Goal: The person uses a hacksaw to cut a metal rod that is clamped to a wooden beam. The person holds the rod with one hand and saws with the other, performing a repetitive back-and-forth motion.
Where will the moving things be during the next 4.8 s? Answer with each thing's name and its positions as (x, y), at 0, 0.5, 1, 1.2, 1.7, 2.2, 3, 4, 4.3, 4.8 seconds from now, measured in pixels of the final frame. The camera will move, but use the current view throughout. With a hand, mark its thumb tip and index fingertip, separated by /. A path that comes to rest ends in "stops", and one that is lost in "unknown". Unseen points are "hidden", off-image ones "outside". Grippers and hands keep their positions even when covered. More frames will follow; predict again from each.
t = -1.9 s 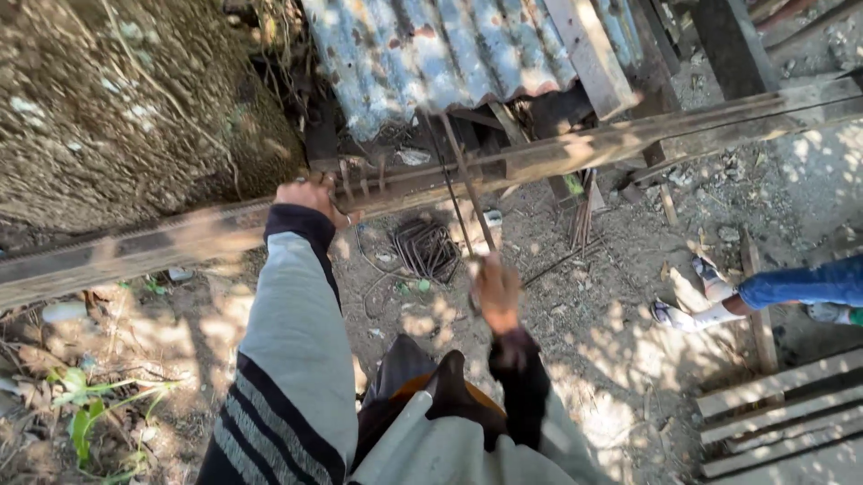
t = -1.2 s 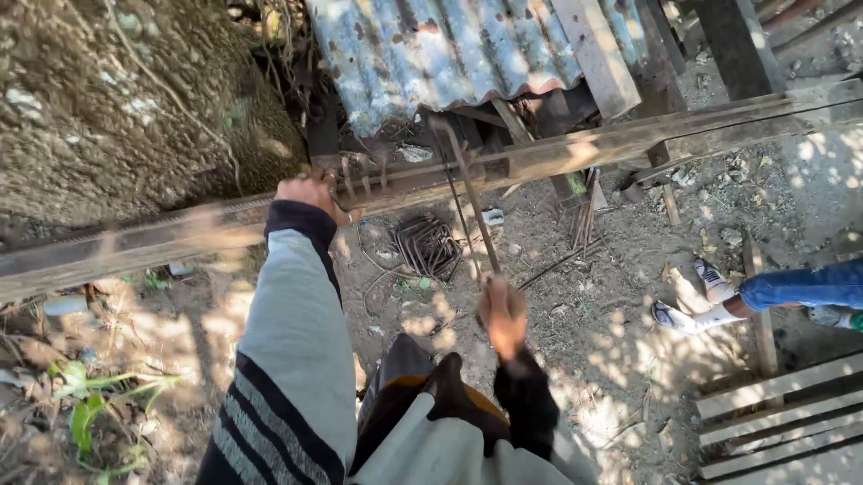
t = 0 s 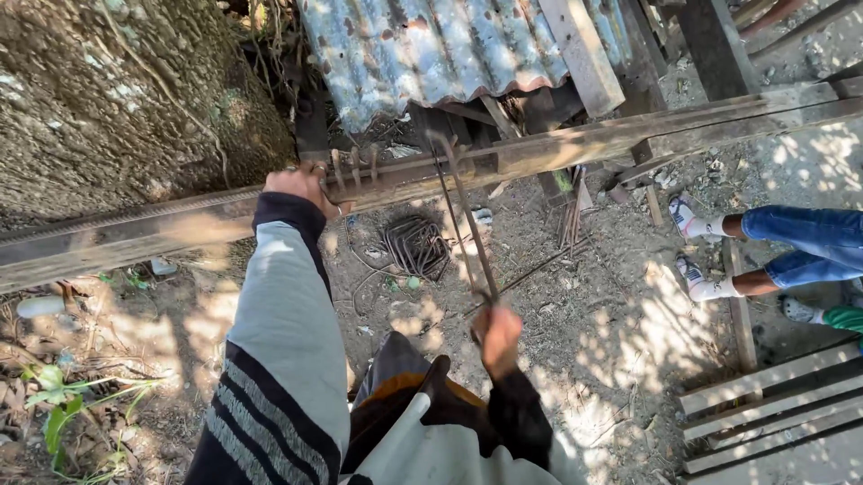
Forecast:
metal-frame hacksaw: (465, 225) (446, 151) (461, 200) (446, 149) (462, 210) (475, 244) (472, 247) (453, 169) (476, 176) (473, 235)
left hand: (348, 212)/(316, 188) (340, 214)/(321, 175) (345, 213)/(322, 177) (334, 203)/(322, 174) (345, 209)/(323, 176) stops
right hand: (496, 301)/(483, 305) (481, 220)/(460, 252) (492, 263)/(479, 286) (477, 209)/(458, 246) (492, 278)/(475, 286) (489, 319)/(484, 338) (507, 325)/(489, 353) (486, 239)/(467, 271) (506, 257)/(479, 286) (495, 309)/(484, 337)

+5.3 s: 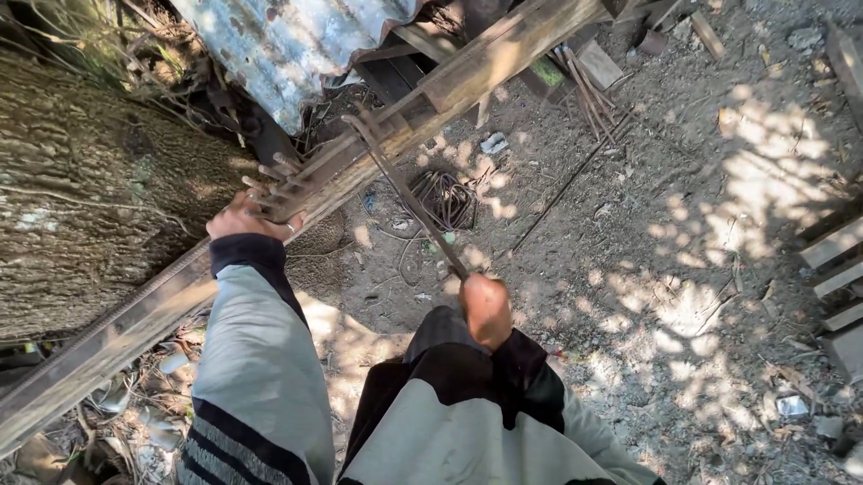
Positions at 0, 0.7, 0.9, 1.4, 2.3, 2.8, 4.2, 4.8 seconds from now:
metal-frame hacksaw: (414, 206) (403, 201) (381, 187) (401, 190) (356, 140) (396, 174) (416, 208) (374, 158)
left hand: (304, 217)/(260, 200) (300, 221)/(261, 197) (294, 223)/(268, 197) (289, 221)/(264, 198) (271, 222)/(256, 189) (289, 217)/(253, 188) (300, 212)/(256, 193) (274, 223)/(260, 197)
right hand: (467, 282)/(461, 302) (457, 260)/(454, 298) (428, 235)/(429, 275) (443, 248)/(448, 277) (406, 177)/(408, 223) (445, 232)/(445, 257) (473, 279)/(481, 302) (419, 217)/(421, 246)

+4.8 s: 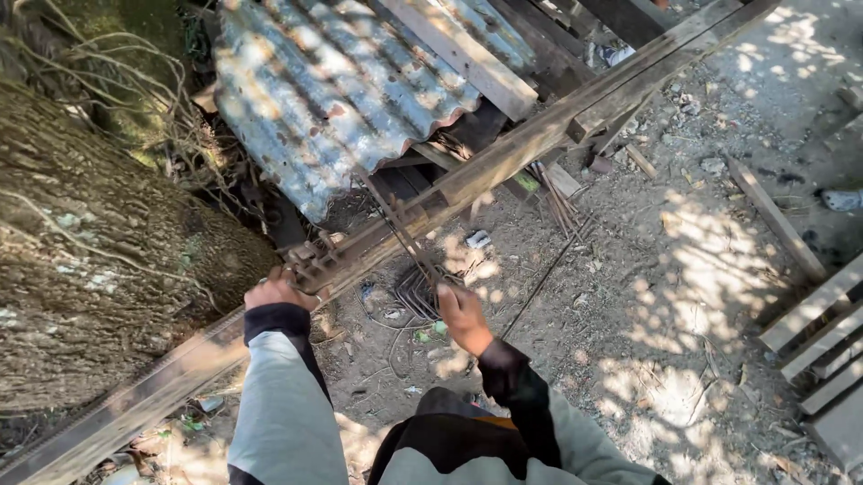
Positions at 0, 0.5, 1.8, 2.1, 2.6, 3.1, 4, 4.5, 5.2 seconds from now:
metal-frame hacksaw: (407, 240) (396, 220) (444, 285) (400, 221) (442, 280) (402, 232) (400, 226) (415, 249) (439, 281)
left hand: (307, 296)/(295, 274) (316, 295)/(294, 272) (309, 294)/(297, 274) (318, 294)/(297, 270) (319, 294)/(296, 272) (315, 295)/(294, 274) (312, 299)/(294, 270) (313, 297)/(294, 275) (327, 289)/(291, 270)
right hand: (444, 290)/(445, 317) (439, 262)/(438, 301) (495, 340)/(496, 371) (437, 259)/(443, 295) (485, 329)/(487, 363) (436, 279)/(433, 308) (433, 273)/(445, 306) (458, 298)/(454, 328) (482, 332)/(485, 363)

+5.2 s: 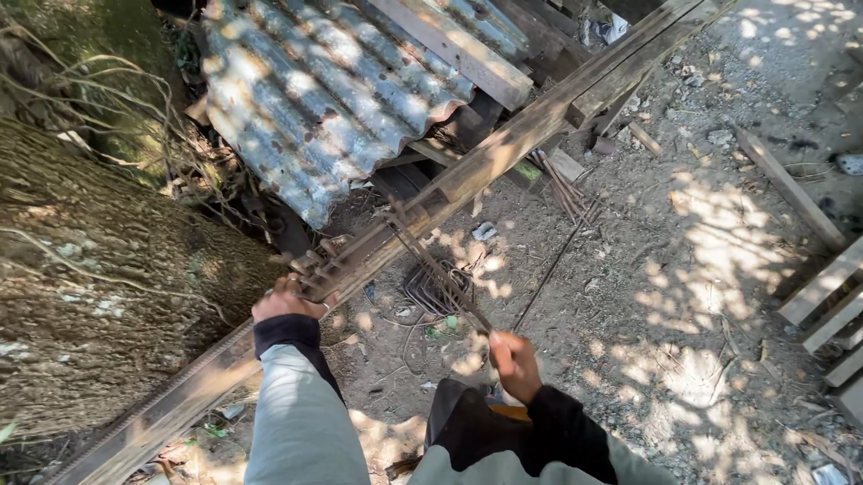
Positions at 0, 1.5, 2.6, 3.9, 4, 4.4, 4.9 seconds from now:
metal-frame hacksaw: (444, 282) (444, 280) (392, 228) (426, 261) (399, 237) (418, 261) (400, 232)
right hand: (490, 330)/(496, 362) (493, 336)/(499, 366) (442, 271)/(445, 305) (476, 299)/(476, 339) (456, 276)/(454, 313) (468, 314)/(468, 346) (449, 279)/(447, 308)

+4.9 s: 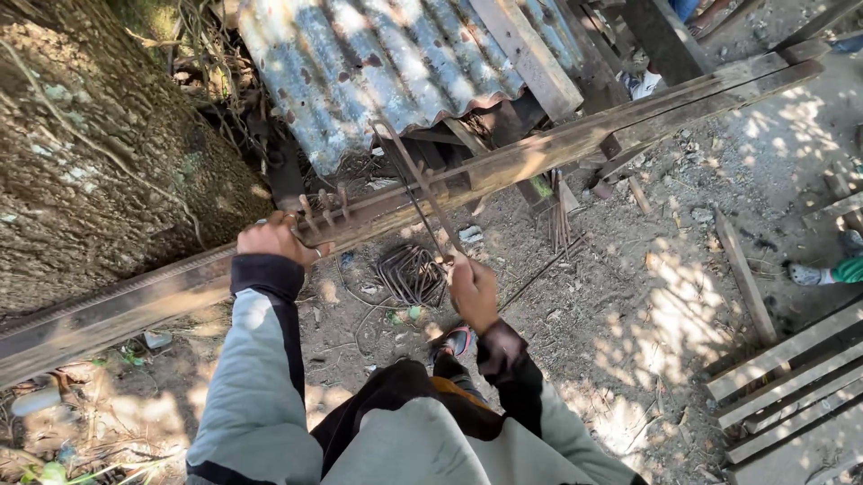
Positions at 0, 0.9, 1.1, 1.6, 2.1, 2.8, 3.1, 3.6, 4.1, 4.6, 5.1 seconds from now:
metal-frame hacksaw: (425, 198) (426, 203) (437, 222) (433, 209) (443, 247) (416, 201) (452, 267) (418, 184) (432, 224) (442, 248) (456, 273)
right hand: (461, 261)/(449, 290) (449, 263)/(448, 294) (465, 286)/(461, 313) (464, 271)/(455, 302) (479, 321)/(472, 349) (442, 259)/(442, 290) (485, 334)/(479, 360) (444, 253)/(444, 281) (463, 290)/(460, 319) (468, 319)/(465, 342) (486, 338)/(482, 371)

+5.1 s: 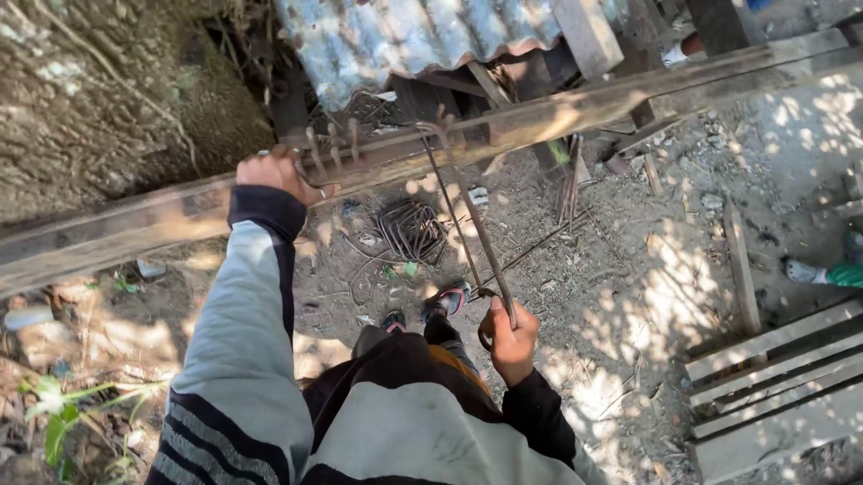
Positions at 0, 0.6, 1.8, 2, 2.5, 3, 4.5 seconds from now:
metal-frame hacksaw: (467, 229) (430, 125) (458, 197) (457, 204) (449, 162) (442, 140) (454, 190)
right hand: (490, 298)/(482, 331) (449, 192)/(449, 227) (474, 273)/(472, 301) (480, 273)/(478, 301) (464, 229)/(462, 268) (458, 209)/(458, 245) (475, 259)/(470, 290)

